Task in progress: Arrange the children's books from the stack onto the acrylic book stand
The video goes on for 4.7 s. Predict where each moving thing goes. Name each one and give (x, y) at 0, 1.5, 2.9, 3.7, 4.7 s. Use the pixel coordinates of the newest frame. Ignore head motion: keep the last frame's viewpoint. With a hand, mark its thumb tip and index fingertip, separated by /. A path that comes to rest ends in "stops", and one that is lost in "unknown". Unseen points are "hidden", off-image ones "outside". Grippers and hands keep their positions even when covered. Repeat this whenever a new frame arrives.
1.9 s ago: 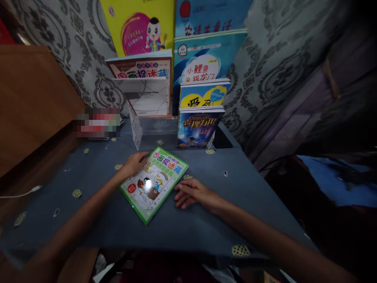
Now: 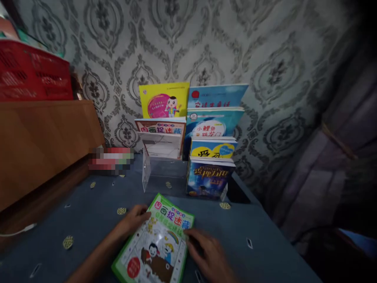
green-bordered picture book: (156, 246) (161, 194) (165, 133) (165, 139) (165, 137)
left hand: (154, 215)/(150, 217) (137, 188)/(143, 188) (143, 132)/(146, 131) (146, 138)/(145, 135) (146, 133)/(148, 133)
right hand: (187, 242)/(180, 233) (178, 200)/(175, 202) (176, 133)/(174, 130) (182, 131)/(177, 126) (178, 118)/(176, 121)

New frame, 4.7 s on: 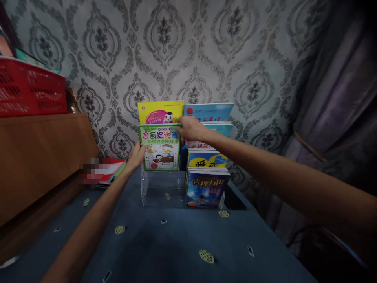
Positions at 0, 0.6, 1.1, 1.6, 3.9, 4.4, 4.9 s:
red picture book: (104, 171) (104, 171) (104, 171) (104, 171) (105, 171) (105, 174) (111, 194)
left hand: (144, 145)/(146, 145) (144, 145)/(145, 145) (144, 146)/(147, 144) (143, 144)/(145, 143) (105, 184)/(104, 180) (104, 185)/(110, 180) (121, 206)/(120, 203)
right hand: (176, 131)/(174, 134) (178, 132)/(175, 136) (176, 132)/(174, 132) (178, 130)/(172, 126) outside unknown

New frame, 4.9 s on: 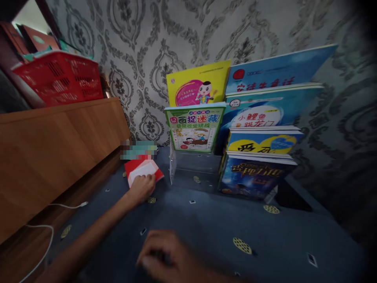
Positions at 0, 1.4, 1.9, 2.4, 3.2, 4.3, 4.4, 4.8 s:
red picture book: (143, 171) (185, 220) stops
left hand: (152, 182)/(152, 180) (176, 123)/(177, 122) (175, 117)/(176, 121) stops

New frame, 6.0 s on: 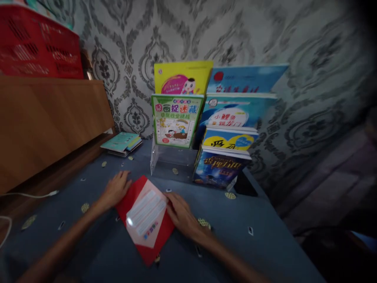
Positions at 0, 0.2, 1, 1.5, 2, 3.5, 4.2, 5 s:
red picture book: (145, 216) (146, 215) (189, 227) (194, 223) (199, 223) (197, 227) (182, 225) (188, 228)
left hand: (132, 179)/(132, 174) (123, 205)/(123, 194) (167, 201)/(174, 193) (168, 198)/(173, 189) (170, 199)/(175, 192) (177, 208)/(184, 202) (167, 193)/(173, 189) (167, 193)/(172, 188)
right hand: (168, 204)/(160, 195) (167, 213)/(159, 204) (196, 223)/(188, 222) (174, 203)/(170, 191) (203, 203)/(196, 190) (201, 206)/(196, 191) (154, 278)/(141, 258) (191, 205)/(187, 192)

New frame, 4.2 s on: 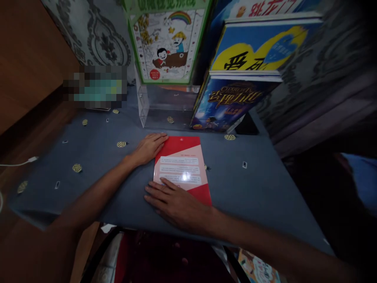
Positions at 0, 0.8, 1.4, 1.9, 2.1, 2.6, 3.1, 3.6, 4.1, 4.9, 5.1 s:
red picture book: (181, 171) (180, 171) (182, 182) (183, 195) (184, 199) (179, 220) (195, 159) (182, 170) (180, 172) (179, 172) (176, 173)
left hand: (164, 143)/(170, 138) (164, 143)/(169, 138) (165, 152)/(170, 146) (165, 161)/(172, 154) (165, 164)/(171, 157) (165, 173)/(171, 167) (159, 170)/(167, 157) (162, 159)/(160, 153) (157, 153)/(157, 149) (166, 145)/(168, 138) (165, 144)/(169, 138)
right hand: (157, 210)/(144, 199) (190, 150)/(186, 139) (201, 178)/(191, 164) (216, 259)/(205, 213) (215, 236)/(200, 217) (223, 260)/(204, 238) (240, 167)/(223, 160) (205, 168)/(205, 172) (193, 170)/(203, 174) (195, 149)/(190, 139) (202, 149)/(195, 142)

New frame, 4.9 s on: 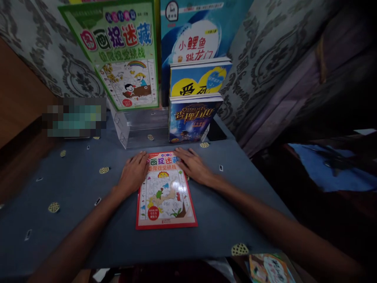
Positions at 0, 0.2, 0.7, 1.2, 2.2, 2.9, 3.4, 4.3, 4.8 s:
red picture book: (164, 189) (162, 190) (141, 190) (141, 187) (142, 189) (156, 183) (155, 180) (157, 180) (155, 184)
left hand: (148, 164)/(150, 156) (147, 163)/(150, 156) (168, 180)/(164, 170) (168, 186)/(168, 183) (140, 179)/(141, 170) (147, 182)/(143, 173) (168, 219)/(171, 202) (166, 208)/(171, 199) (142, 164)/(142, 155)
right hand: (175, 163)/(169, 154) (180, 162)/(174, 156) (182, 170)/(173, 166) (184, 168)/(175, 163) (177, 182)/(169, 178) (171, 163)/(166, 156) (173, 190)/(165, 179) (177, 212)/(166, 180) (166, 189)/(163, 163)

